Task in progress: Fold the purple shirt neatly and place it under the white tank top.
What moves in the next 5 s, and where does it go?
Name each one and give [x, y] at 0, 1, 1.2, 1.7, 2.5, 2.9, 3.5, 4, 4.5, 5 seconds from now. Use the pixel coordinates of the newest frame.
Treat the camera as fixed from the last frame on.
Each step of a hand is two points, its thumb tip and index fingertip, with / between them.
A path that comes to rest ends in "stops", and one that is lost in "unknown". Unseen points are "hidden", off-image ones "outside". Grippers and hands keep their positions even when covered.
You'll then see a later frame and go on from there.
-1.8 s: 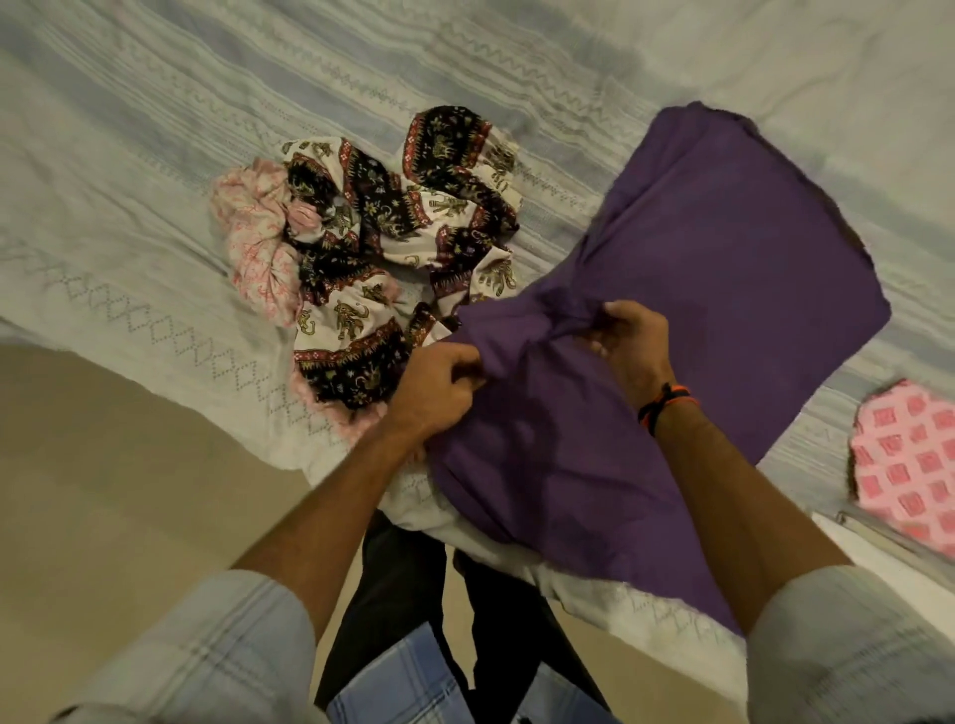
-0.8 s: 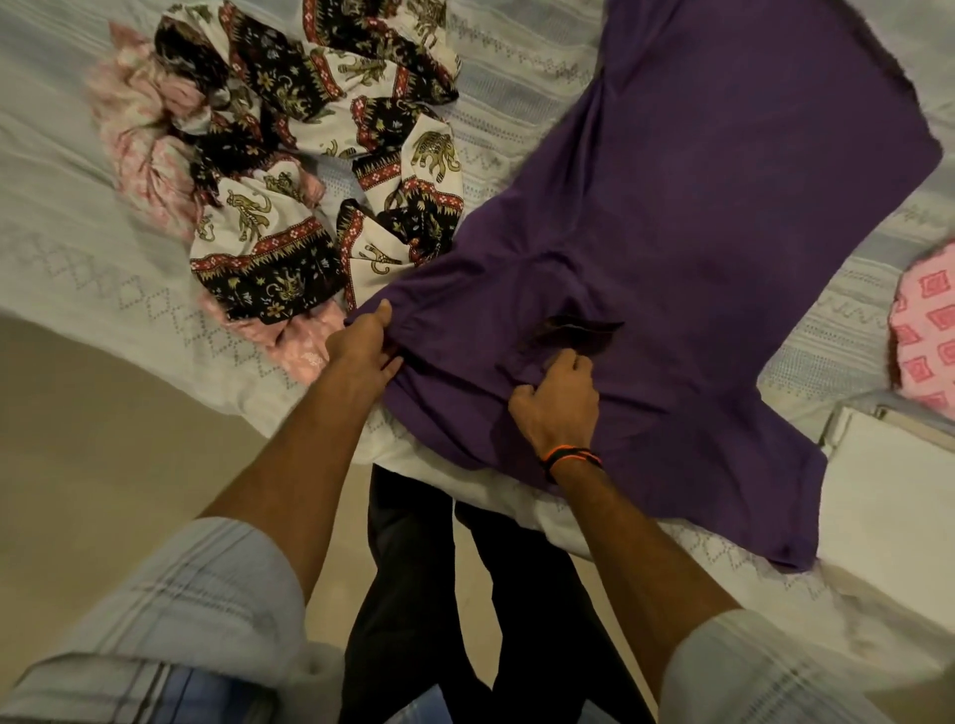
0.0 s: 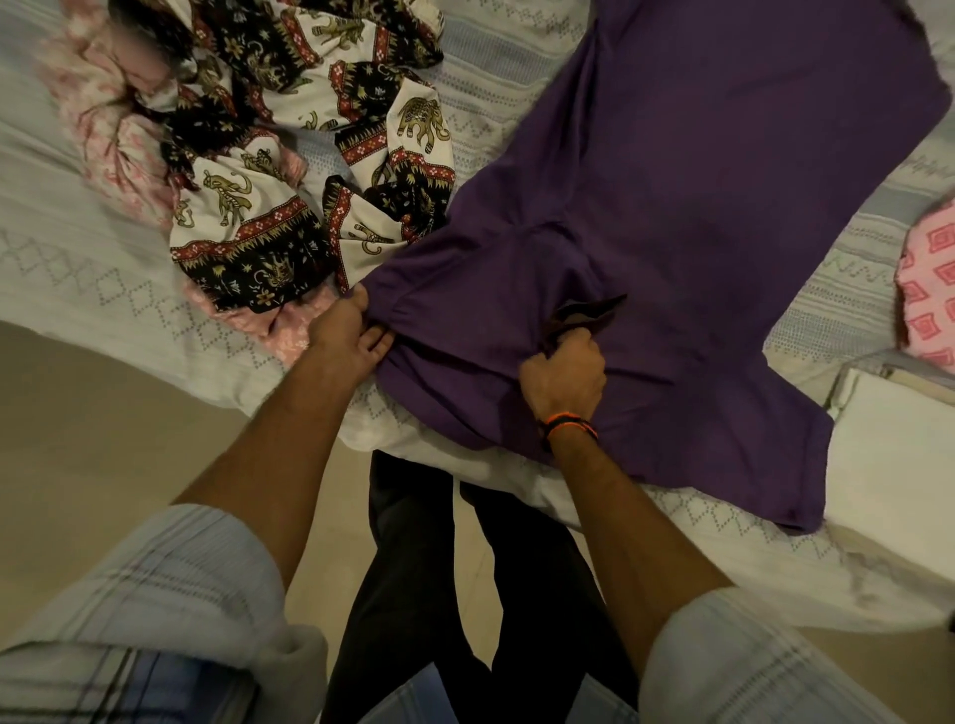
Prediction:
purple shirt: [671, 231] [663, 235] [664, 236] [689, 234] [672, 162] [672, 162] [692, 147] [690, 159] [699, 148] [695, 164]
left hand: [369, 286]/[371, 290] [359, 309]/[362, 301] [352, 316]/[358, 305] [392, 304]/[386, 305] [497, 96]/[496, 106] outside outside outside outside outside
right hand: [543, 357]/[568, 340] [585, 416]/[584, 421] [575, 419]/[590, 421] [586, 385]/[612, 384] [619, 162]/[645, 164] [675, 48]/[692, 52] outside outside outside outside

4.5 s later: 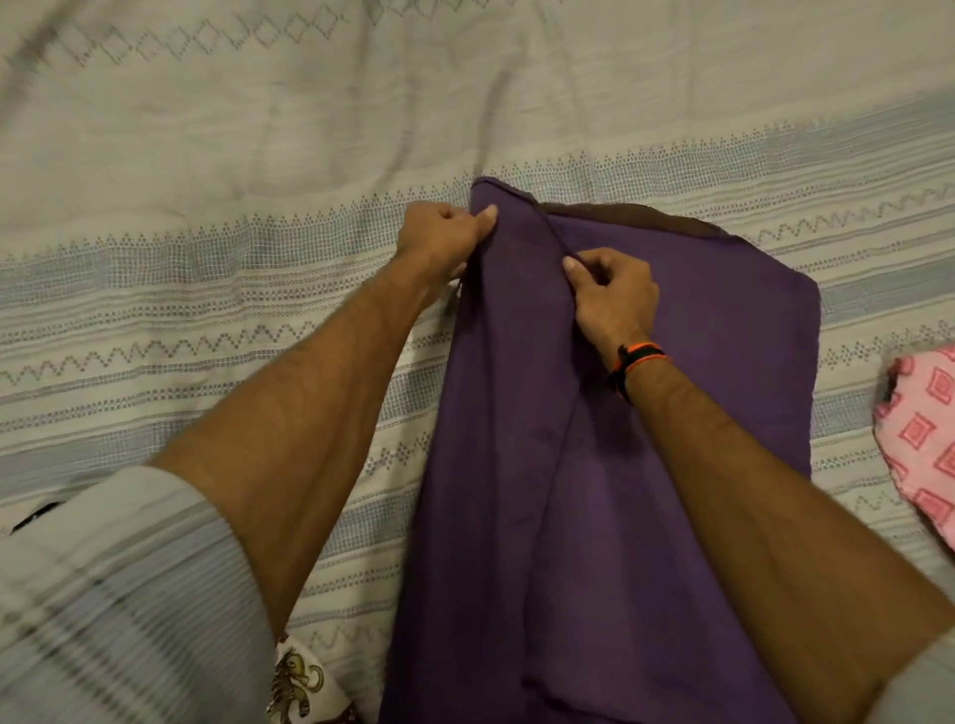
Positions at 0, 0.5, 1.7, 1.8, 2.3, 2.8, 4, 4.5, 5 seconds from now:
purple shirt: [604, 478] [607, 471] [597, 602] [597, 602] [597, 602] [597, 602] [597, 602] [638, 618] [668, 662]
left hand: [498, 213]/[468, 230] [476, 221]/[449, 209] [519, 482]/[480, 373] [531, 555]/[488, 438] outside outside outside outside outside
right hand: [571, 254]/[569, 259] [576, 264]/[596, 254] [542, 488]/[592, 407] [548, 546]/[600, 454] outside outside outside outside/[898, 702] outside

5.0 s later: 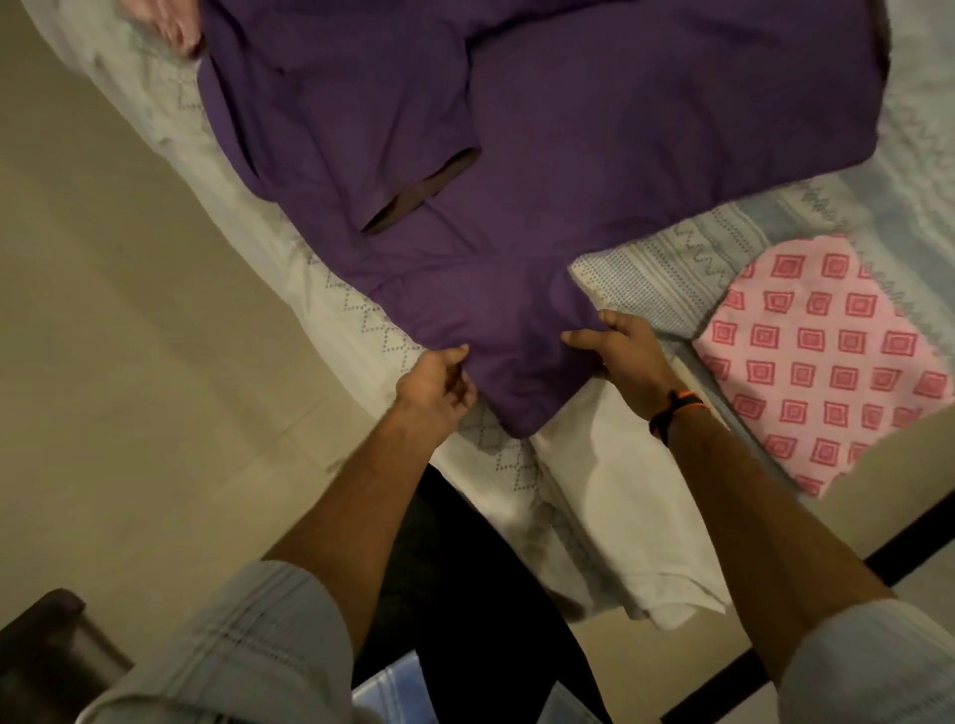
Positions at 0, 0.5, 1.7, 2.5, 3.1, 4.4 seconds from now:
purple shirt: [537, 134] [521, 33] [512, 52] [519, 56] [507, 27] [553, 31]
left hand: [477, 351]/[466, 357] [336, 131]/[354, 134] [350, 242]/[330, 233] [335, 13]/[330, 19] [400, 125]/[365, 39] [677, 160]/[673, 108]
right hand: [561, 338]/[565, 335] [478, 13]/[472, 22] [455, 70]/[456, 23] [470, 12]/[490, 16] [443, 76]/[466, 9] [783, 136]/[815, 83]

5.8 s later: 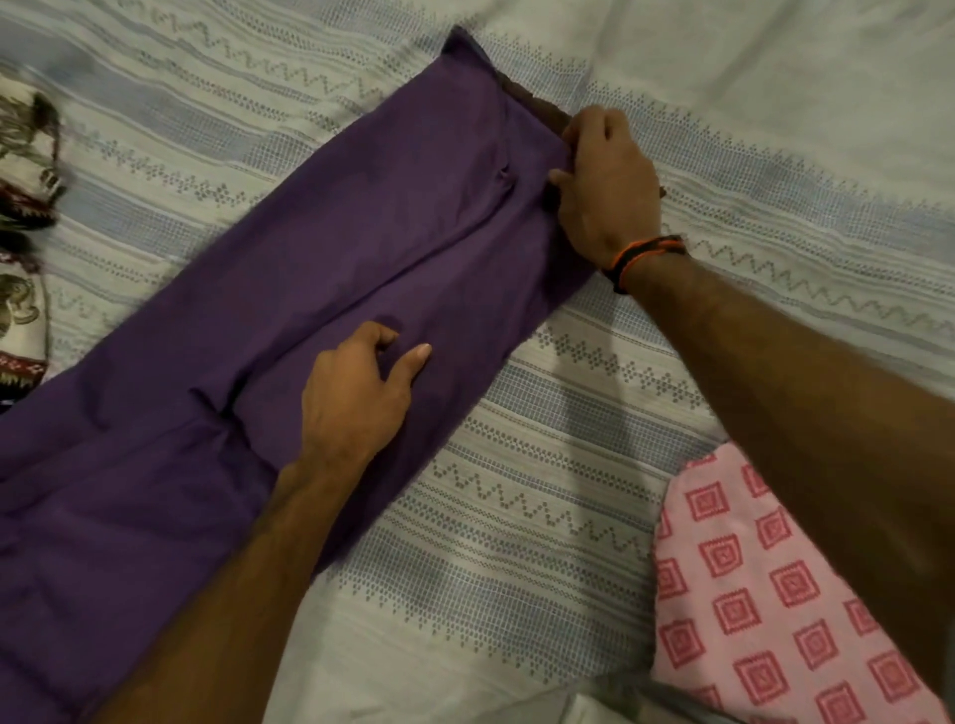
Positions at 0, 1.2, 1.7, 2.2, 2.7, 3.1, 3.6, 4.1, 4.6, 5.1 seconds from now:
purple shirt: [291, 373] [285, 378] [279, 378] [386, 349] [384, 333] [198, 459] [161, 525] [152, 528] stops
left hand: [427, 337]/[394, 336] [443, 390]/[419, 328] [459, 345]/[440, 299] [453, 129]/[416, 78] [477, 69]/[458, 52] [250, 145]/[255, 93] outside/[38, 488] [90, 434]/[40, 424] [71, 410]/[42, 432] [9, 420]/outside
right hand: [558, 169]/[573, 138] [500, 249]/[547, 185] [557, 202]/[625, 170] [553, 208]/[600, 186] [557, 202]/[574, 186] [394, 315]/[402, 303] [218, 659]/[166, 587] [219, 620]/[253, 562] [240, 612]/[260, 630] [204, 631]/[286, 616]

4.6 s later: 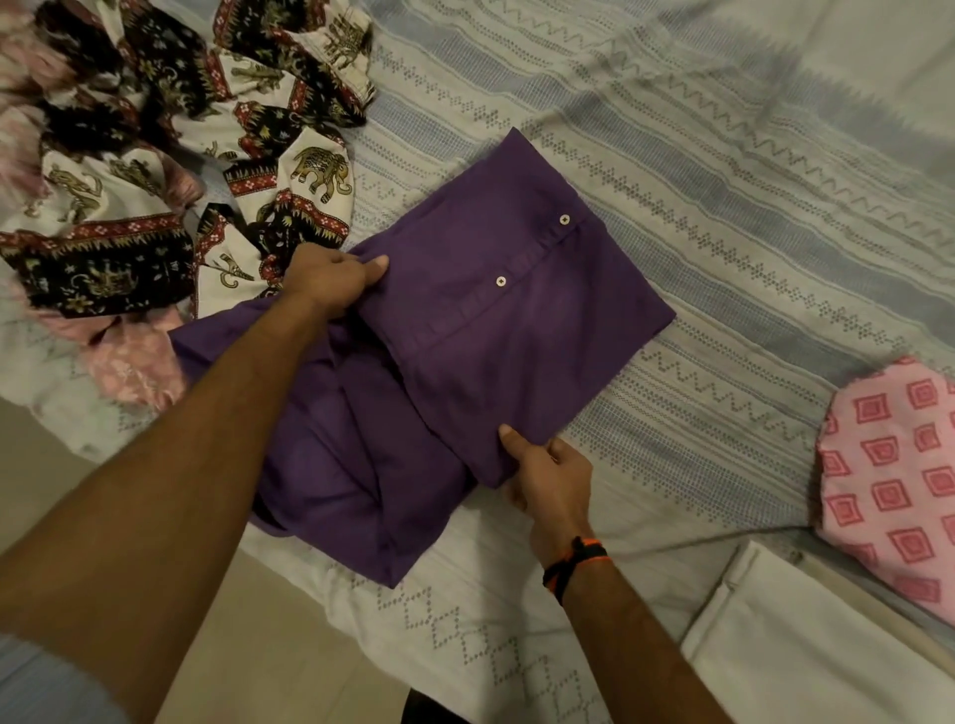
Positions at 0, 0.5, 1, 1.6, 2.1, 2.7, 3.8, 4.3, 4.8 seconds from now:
purple shirt: [425, 358] [426, 357] [427, 356] [430, 368] [453, 360] [514, 309] [408, 387] [408, 387] [423, 393]
left hand: [390, 258]/[372, 270] [351, 257]/[322, 237] [487, 319]/[419, 266] [502, 205]/[464, 161] [520, 176]/[511, 150] [521, 76]/[518, 31] [376, 351]/[329, 302] [379, 347]/[324, 307] [405, 303]/[363, 252]
right hand: [500, 428]/[514, 444] [482, 432]/[529, 441] [507, 309]/[542, 247] [585, 282]/[629, 257] [621, 298]/[634, 300] [681, 237]/[697, 233] [391, 447]/[425, 361] [407, 442]/[439, 373] [497, 418]/[556, 407]

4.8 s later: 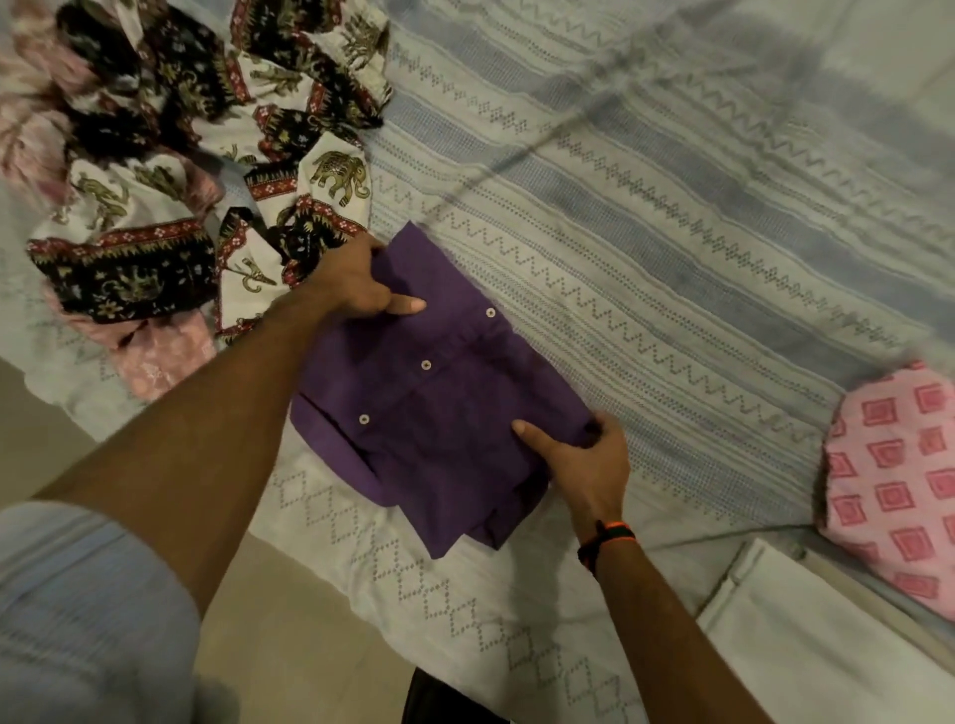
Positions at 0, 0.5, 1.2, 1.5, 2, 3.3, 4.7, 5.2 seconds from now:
purple shirt: [440, 396] [456, 387] [603, 318] [548, 402] [544, 395] [536, 395] [545, 394] [540, 401]
left hand: [422, 307]/[380, 255] [418, 317]/[404, 292] [437, 355]/[464, 342] [424, 435]/[417, 395] [415, 431]/[380, 396] [530, 449]/[430, 347] [475, 385]/[418, 393] [454, 407]/[438, 389]
right hand: [513, 421]/[569, 408] [546, 404]/[568, 384] [751, 392]/[747, 354] [690, 475]/[693, 428] [687, 426]/[711, 401] [533, 449]/[625, 376] [629, 402]/[695, 401] [629, 401]/[639, 396]

